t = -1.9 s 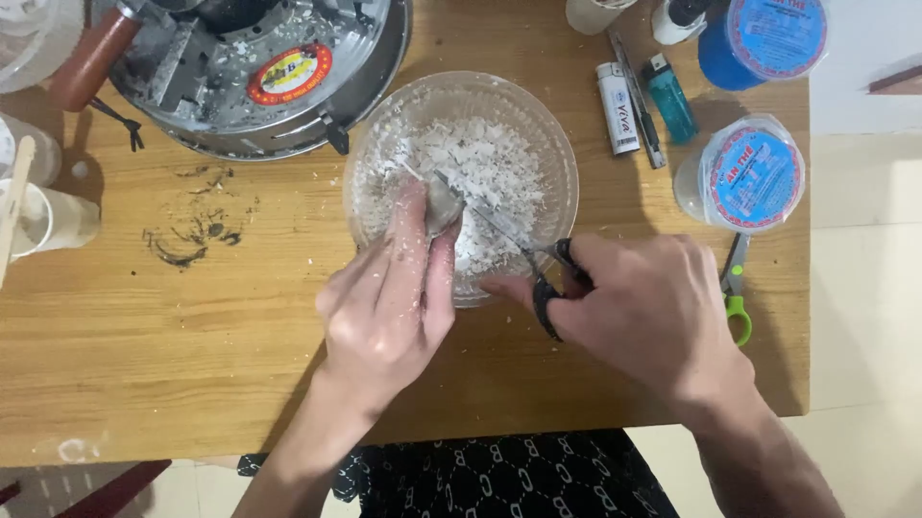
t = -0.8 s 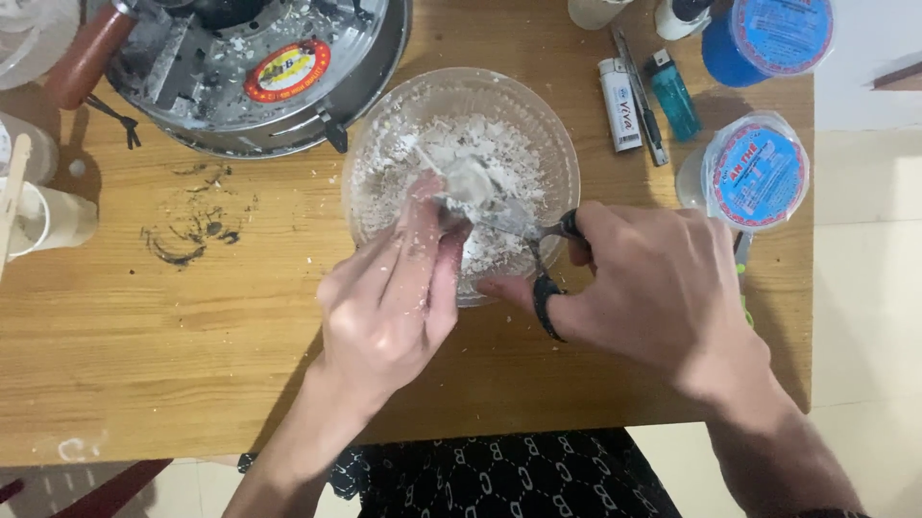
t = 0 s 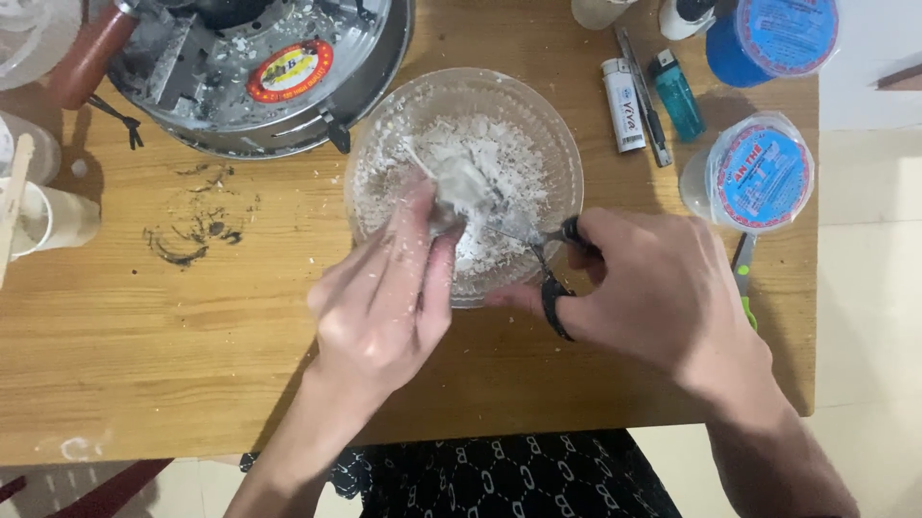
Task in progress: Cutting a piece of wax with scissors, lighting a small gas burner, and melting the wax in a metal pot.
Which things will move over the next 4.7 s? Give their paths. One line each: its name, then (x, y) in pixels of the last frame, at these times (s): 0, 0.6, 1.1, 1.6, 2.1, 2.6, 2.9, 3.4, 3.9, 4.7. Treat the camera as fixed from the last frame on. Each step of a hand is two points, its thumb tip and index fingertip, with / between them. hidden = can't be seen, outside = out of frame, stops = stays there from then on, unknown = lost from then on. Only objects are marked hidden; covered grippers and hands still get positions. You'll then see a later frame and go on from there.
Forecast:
black-handled scissors: (537, 242) (522, 252) (529, 251) (526, 254) (521, 249) (557, 229) (548, 228) (563, 227) (570, 233) (556, 232)
grey wax piece with wick: (457, 190) (445, 199) (458, 208) (438, 210) (461, 211) (458, 194) (446, 185) (476, 205) (469, 211) (476, 215)
left hand: (444, 232)/(420, 200) (450, 225)/(419, 193) (453, 244)/(429, 210) (435, 231)/(415, 201) (451, 236)/(434, 204) (449, 246)/(422, 173) (462, 231)/(423, 155) (465, 252)/(445, 203) (467, 253)/(450, 193) (470, 255)/(454, 214)
right hand: (496, 297)/(605, 280) (492, 291)/(600, 303) (490, 298)/(610, 294) (494, 308)/(594, 304) (488, 285)/(605, 302) (525, 293)/(632, 271) (516, 290)/(610, 270) (545, 287)/(640, 245) (555, 281)/(667, 247) (530, 287)/(646, 242)

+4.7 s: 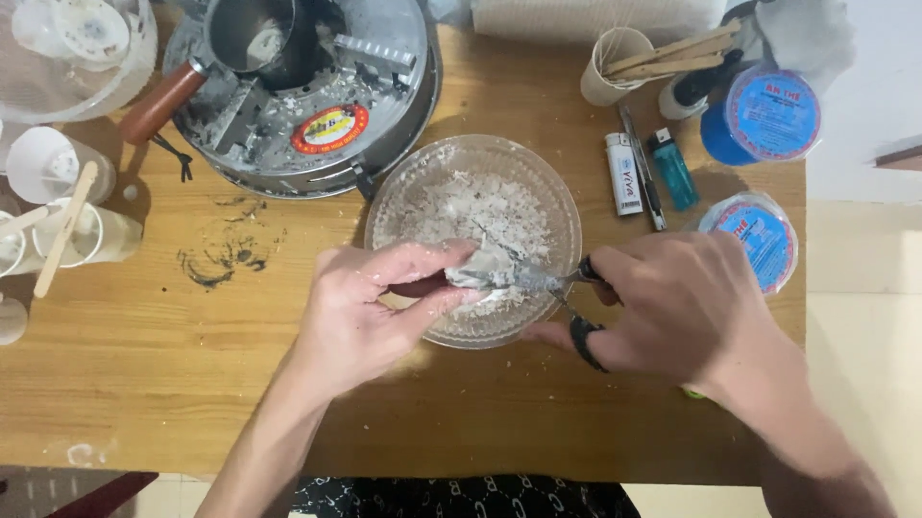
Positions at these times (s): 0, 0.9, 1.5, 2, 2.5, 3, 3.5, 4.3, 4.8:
black-handled scissors: (556, 286) (554, 284) (554, 280) (564, 281) (561, 284) (557, 292) (560, 288) (563, 315) (571, 315)
grey wax piece with wick: (483, 268) (476, 269) (487, 266) (481, 242) (484, 258) (472, 255) (481, 266) (485, 253) (471, 258)
left hand: (474, 302)/(463, 265) (476, 296)/(456, 270) (477, 287)/(463, 270) (474, 273)/(455, 232) (473, 296)/(452, 256) (471, 289)/(444, 251) (460, 260)/(466, 267) (476, 253)/(475, 268) (454, 284)/(445, 264)
right hand: (529, 335)/(638, 302) (530, 322)/(641, 312) (524, 327)/(637, 310) (533, 331)/(627, 330) (530, 342)/(644, 307) (534, 332)/(633, 328) (515, 355)/(597, 328) (527, 367)/(625, 357) (535, 362)/(638, 369)

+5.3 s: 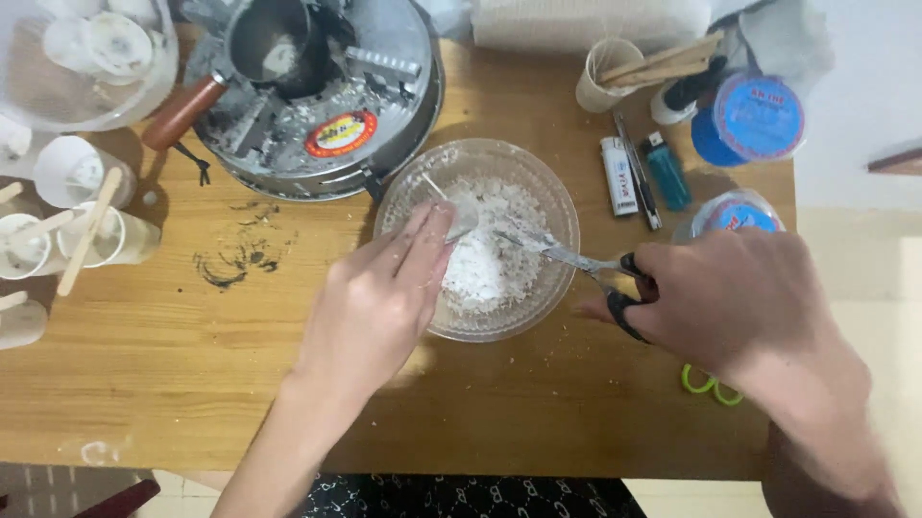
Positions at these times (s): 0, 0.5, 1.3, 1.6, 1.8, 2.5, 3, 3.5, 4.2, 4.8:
black-handled scissors: (592, 268) (578, 236) (589, 255) (584, 259) (579, 265) (756, 194) (643, 264) (625, 267) (621, 259) (617, 276)
grey wax piece with wick: (458, 214) hidden hidden hidden hidden hidden hidden hidden hidden (465, 244)
left hand: (436, 254)/(445, 209) (418, 250)/(434, 219) (518, 201)/(540, 170) (556, 262)/(568, 218) (560, 221)/(574, 235) (498, 234)/(483, 259) (519, 238)/(489, 229) (300, 180)/(474, 138) (482, 226)/(477, 210) (503, 239)/(462, 114)
right hand: (591, 303)/(670, 298) (579, 286)/(664, 267) (584, 315)/(693, 291) (584, 323)/(686, 283) (586, 323)/(682, 288) (749, 244)/(822, 240) (602, 290)/(649, 337) (631, 311)/(648, 299) (639, 309)/(649, 288) (843, 23)/(881, 24)

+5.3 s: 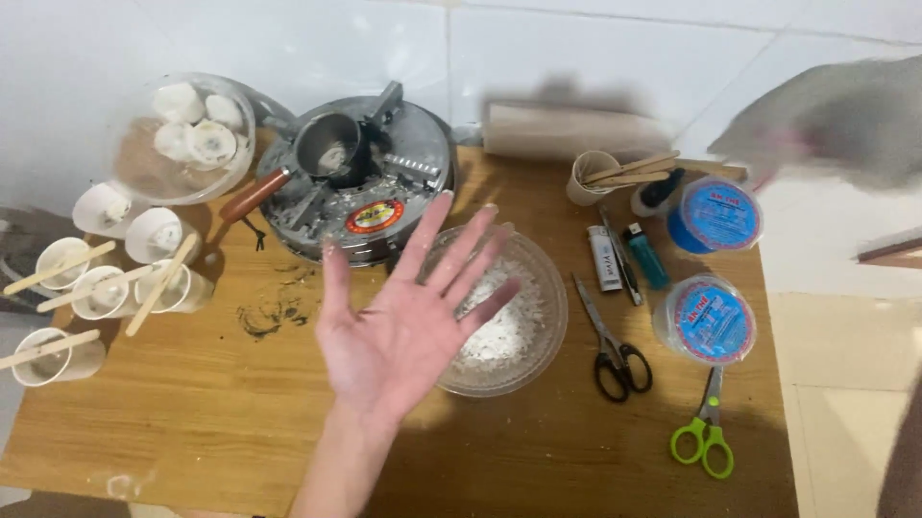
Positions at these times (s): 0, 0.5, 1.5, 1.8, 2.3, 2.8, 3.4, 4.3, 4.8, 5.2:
grey cloth: (821, 122) (754, 165) (500, 326) (534, 207) (441, 245) (408, 224) (444, 242) (584, 83) (596, 141) (661, 143)
left hand: (326, 242)/(447, 199) (450, 229)/(585, 191) (414, 287)/(538, 336) (474, 330)/(563, 218) (491, 201)/(576, 152) (492, 135)/(487, 168) (384, 149)/(492, 130) (531, 67)/(529, 109) (546, 124)/(620, 119) (441, 223)/(441, 197)

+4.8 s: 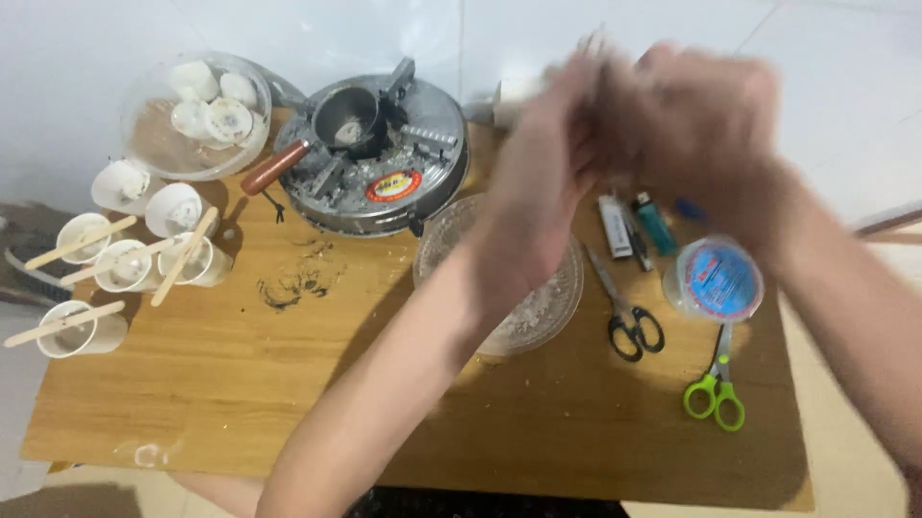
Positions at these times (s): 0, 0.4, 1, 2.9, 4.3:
grey cloth: (612, 94) (670, 102) (729, 110) (729, 121) (729, 121)
clear plastic bowl of wax shavings: (498, 273) (498, 273) (498, 273) (498, 273) (559, 250)
left hand: (577, 59)/(640, 62) (482, 151)/(483, 126) (326, 247)/(336, 241) (302, 260)/(299, 247) (391, 252)/(380, 260)

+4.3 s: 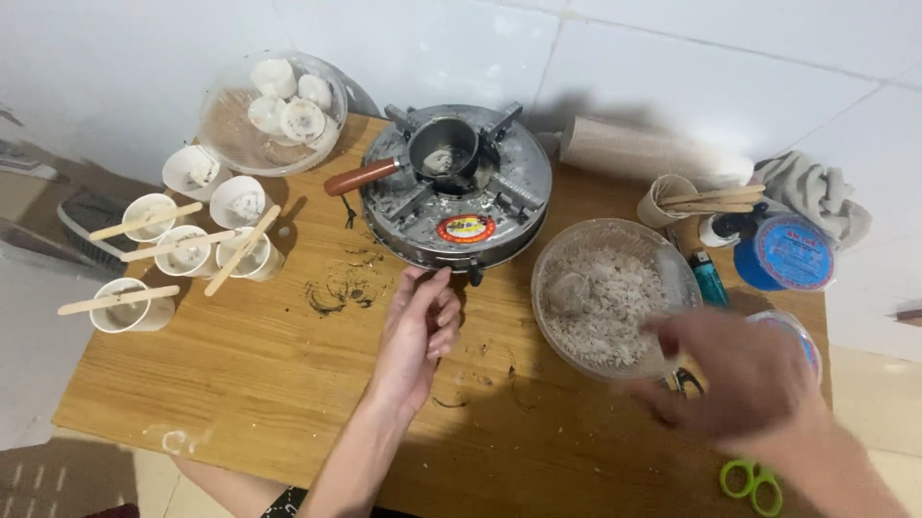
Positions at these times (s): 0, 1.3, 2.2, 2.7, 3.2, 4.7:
round metal burner: (455, 189) (438, 192) (427, 246) (422, 293) stops
small metal pot with wooden handle: (444, 152) (444, 152) (415, 225) (414, 282) (416, 284) (418, 263)
metal spoon: hidden hidden (445, 266) (450, 316) (451, 316) (453, 273)
left hand: (449, 277)/(435, 284) (360, 223)/(381, 250) (394, 352)/(410, 369) (325, 424)/(333, 423) (356, 363)/(318, 359) (382, 341)/(356, 358)
right hand: (628, 391)/(648, 329) (491, 160)/(522, 165) (479, 211)/(502, 202) (466, 225)/(497, 198) (462, 341)/(514, 350) (505, 307)/(500, 289)

